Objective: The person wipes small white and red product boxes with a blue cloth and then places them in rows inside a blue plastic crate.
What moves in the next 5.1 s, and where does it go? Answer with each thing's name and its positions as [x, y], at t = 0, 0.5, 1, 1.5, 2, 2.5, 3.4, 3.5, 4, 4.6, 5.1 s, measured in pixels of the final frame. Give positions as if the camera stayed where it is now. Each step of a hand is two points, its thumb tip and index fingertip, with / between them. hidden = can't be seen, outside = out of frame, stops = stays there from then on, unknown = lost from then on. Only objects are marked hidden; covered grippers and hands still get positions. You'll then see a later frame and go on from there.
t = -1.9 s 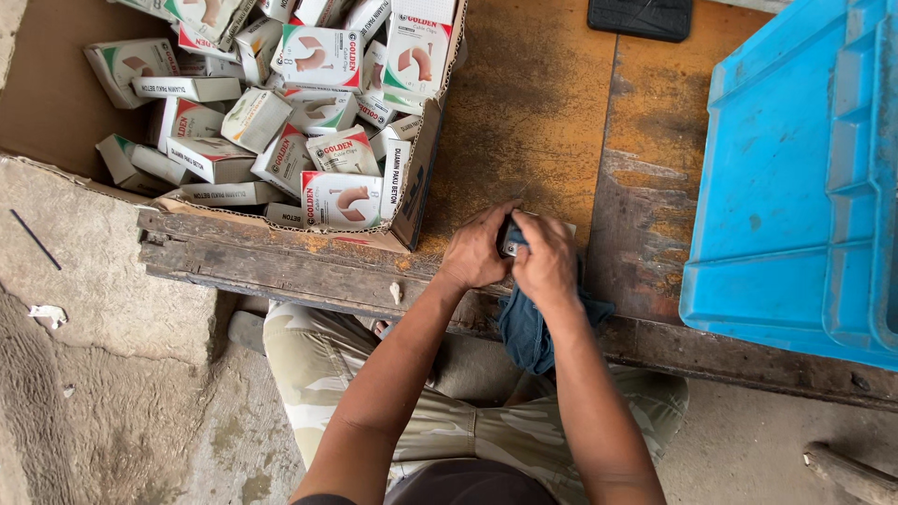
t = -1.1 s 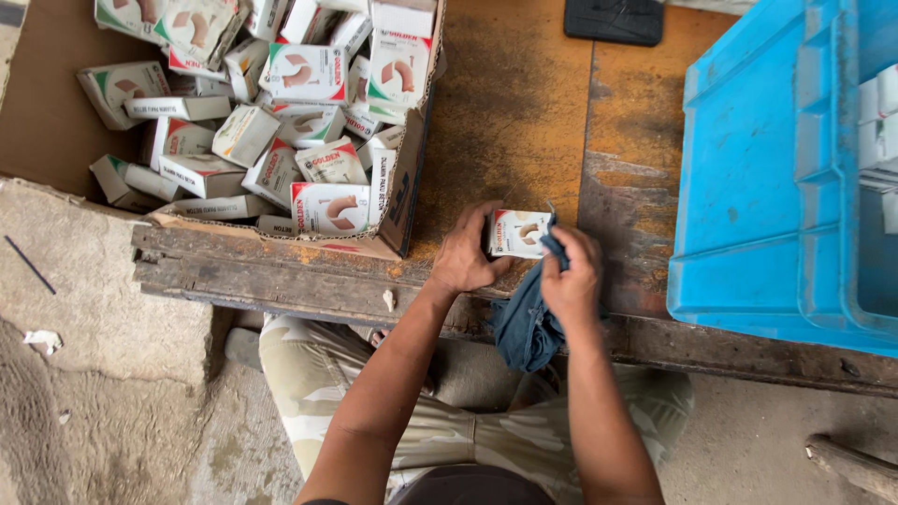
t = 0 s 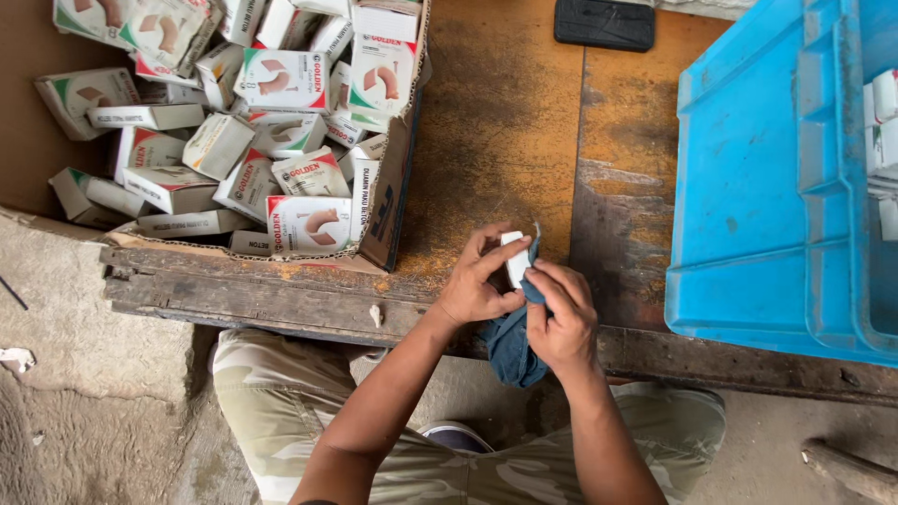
small white and red product box: [516, 258] [516, 260] [526, 257] [529, 266] [501, 275] [501, 275] [507, 268] stops
blue cloth: [515, 334] [517, 331] [520, 332] [530, 340] [520, 347] [519, 352] [516, 352] [515, 350] [512, 341] [515, 354] [515, 341]
left hand: [529, 290]/[527, 238] [524, 293]/[518, 224] [528, 296]/[530, 230] [534, 302]/[531, 231] [503, 306]/[499, 257] [496, 305]/[501, 248] [499, 308]/[497, 243] [498, 305]/[497, 249] [499, 287]/[507, 262] [498, 287]/[502, 267] [495, 283]/[500, 263]
right hand: [533, 285]/[526, 273] [533, 282]/[510, 277] [550, 296]/[524, 292] [565, 301]/[541, 302] [532, 289]/[530, 268] [497, 283]/[499, 266] [520, 294]/[516, 252] [517, 300]/[512, 259] [536, 270]/[568, 258] [492, 301]/[487, 278] [539, 276]/[544, 252]

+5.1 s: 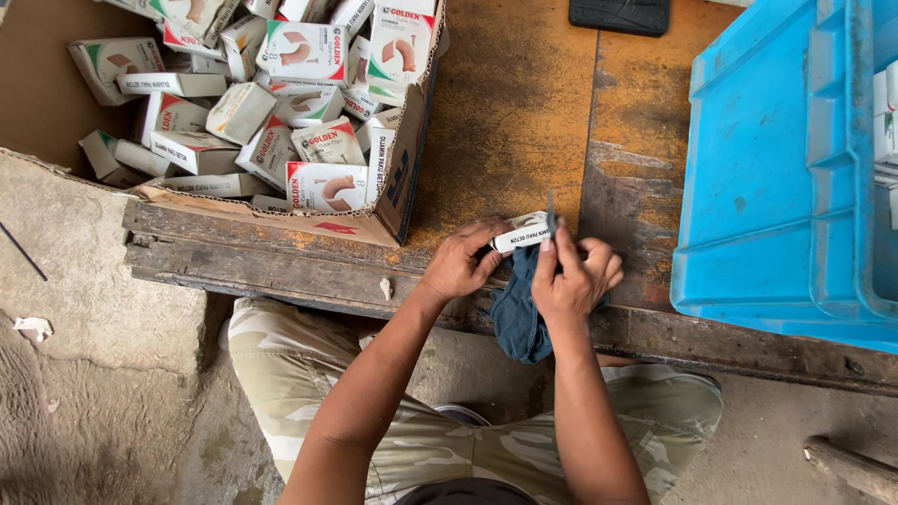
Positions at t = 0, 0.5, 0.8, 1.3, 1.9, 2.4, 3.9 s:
left hand: [505, 251]/[510, 232] [503, 251]/[505, 232] [504, 248]/[506, 230] [506, 248]/[507, 228] [509, 253]/[513, 228] [505, 257]/[509, 232] [495, 232]/[491, 193]
right hand: [548, 245]/[554, 223] [493, 280]/[511, 240] [494, 276]/[518, 237] [524, 257]/[556, 220] [545, 253]/[545, 227] [542, 249]/[530, 235] [559, 246]/[567, 230]

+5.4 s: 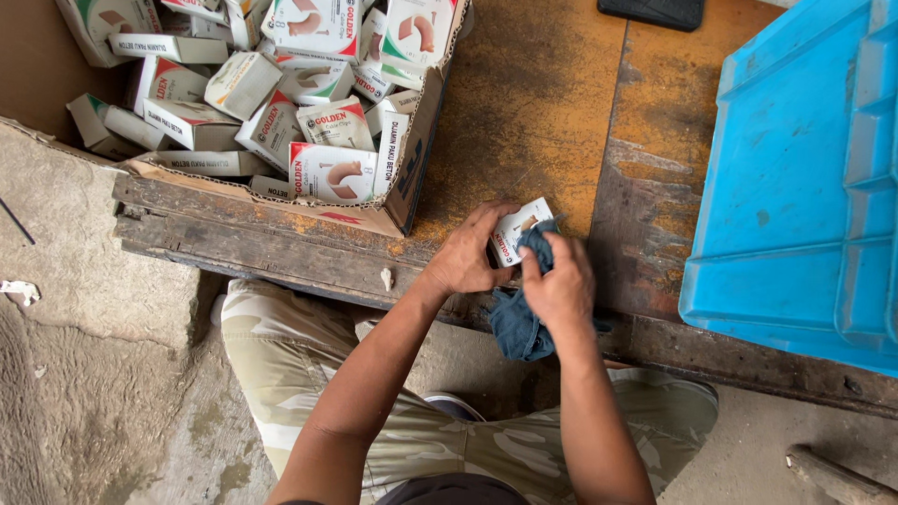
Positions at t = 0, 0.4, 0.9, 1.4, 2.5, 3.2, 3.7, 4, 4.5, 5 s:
left hand: [513, 274]/[520, 206] [512, 272]/[520, 208] [510, 272]/[510, 196] [510, 270]/[509, 187] [515, 269]/[525, 203] [518, 269]/[527, 209] [521, 268]/[527, 210] [519, 270]/[522, 206] [510, 263]/[516, 200] [506, 265]/[512, 198]
right hand: [523, 253]/[544, 237] [525, 245]/[532, 239] [499, 233]/[503, 222] [531, 231]/[535, 221] [540, 238]/[545, 223] [543, 253]/[544, 239] [547, 250]/[550, 236] [537, 225]/[539, 212] [500, 257]/[498, 245] [499, 259]/[494, 250]

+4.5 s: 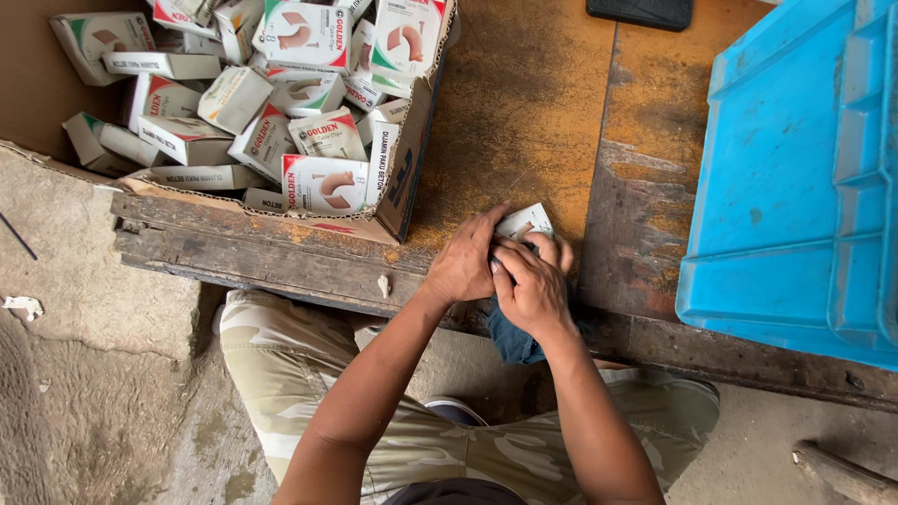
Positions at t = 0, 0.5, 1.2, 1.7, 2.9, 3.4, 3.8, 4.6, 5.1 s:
left hand: [505, 269]/[508, 206] [501, 271]/[504, 205] [513, 283]/[516, 221] [515, 282]/[517, 222] [515, 281]/[517, 228] [507, 281]/[516, 221] [506, 284]/[513, 218] [512, 266]/[523, 233] [515, 260]/[524, 231]
right hand: [494, 264]/[492, 252] [493, 266]/[488, 257] [518, 262]/[513, 252] [537, 242]/[535, 227] [544, 265]/[542, 248] [507, 273]/[497, 265] [511, 285]/[501, 274] [522, 267]/[515, 250] [561, 248]/[554, 231]

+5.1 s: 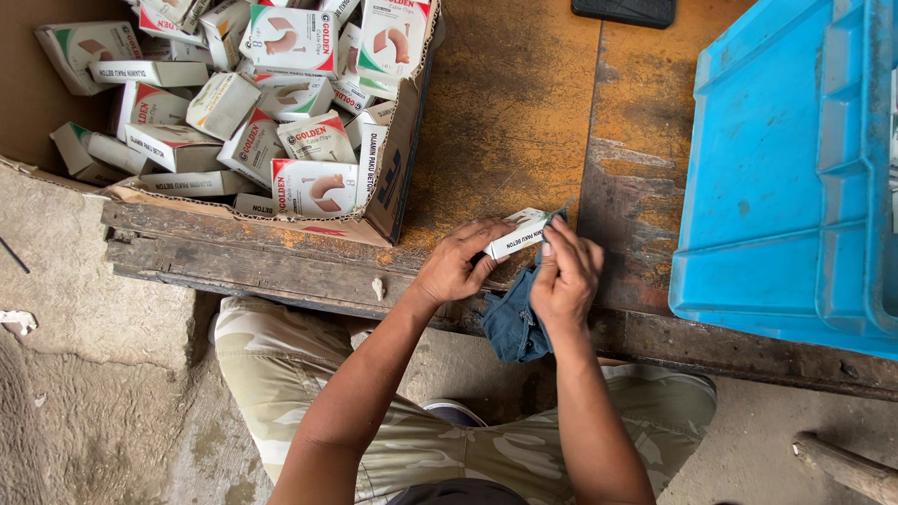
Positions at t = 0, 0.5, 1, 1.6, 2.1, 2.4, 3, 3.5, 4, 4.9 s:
small white and red product box: [519, 233] [521, 230] [520, 232] [519, 232] [517, 233] [520, 232] [515, 232] [512, 233] [503, 216] [505, 217]
left hand: [506, 256]/[514, 227] [501, 253]/[511, 226] [511, 258]/[514, 226] [507, 254]/[512, 225] [501, 249]/[503, 224] [502, 244]/[500, 203] [493, 243]/[498, 221] [505, 261]/[498, 210] [497, 250]/[496, 201] [504, 246]/[489, 199]
right hand: [552, 243]/[544, 226] [508, 262]/[497, 248] [540, 249]/[539, 227] [547, 243]/[556, 223] [534, 248]/[553, 231] [529, 250]/[551, 232] [541, 243]/[546, 226] [535, 247]/[547, 226] [499, 237]/[523, 204] [513, 240]/[525, 207]

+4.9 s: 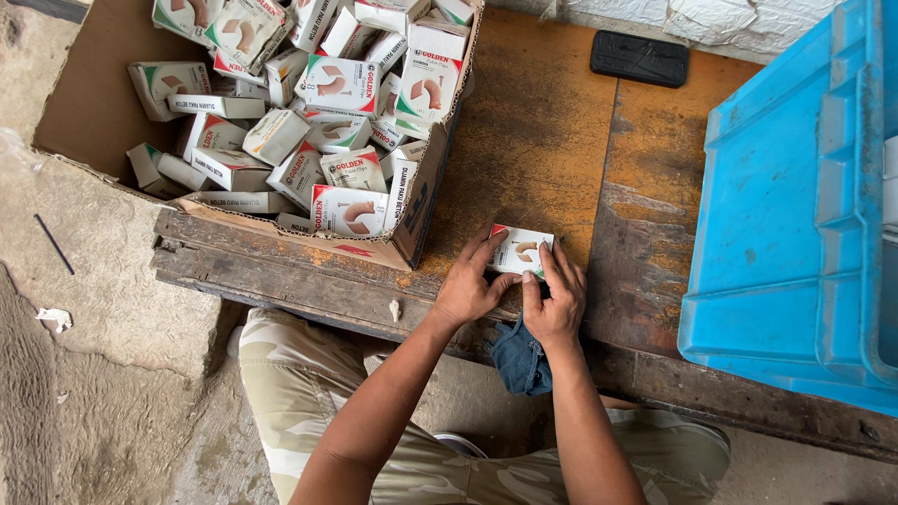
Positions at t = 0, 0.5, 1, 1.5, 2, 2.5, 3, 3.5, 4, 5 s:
small white and red product box: [521, 251] [521, 252] [519, 252] [519, 252] [520, 254] [522, 254] [520, 254] [519, 272] [510, 292] [513, 290]
blue cloth: [522, 353] [521, 355] [520, 355] [521, 356] [521, 356] [529, 357] [528, 356] [532, 365] [529, 376] [526, 371]
left hand: [518, 278]/[506, 234] [517, 278]/[505, 234] [517, 279]/[504, 234] [518, 277]/[505, 233] [519, 280]/[504, 234] [521, 278]/[507, 232] [523, 280]/[500, 229] [519, 300]/[491, 242] [513, 322]/[485, 265] [510, 320]/[501, 274]
right hand: [527, 273]/[540, 243] [527, 271]/[540, 245] [525, 271]/[538, 246] [527, 270]/[538, 247] [528, 270]/[539, 247] [530, 269]/[543, 246] [530, 269]/[544, 245] [523, 300]/[547, 263] [516, 315]/[537, 282] [521, 311]/[531, 284]

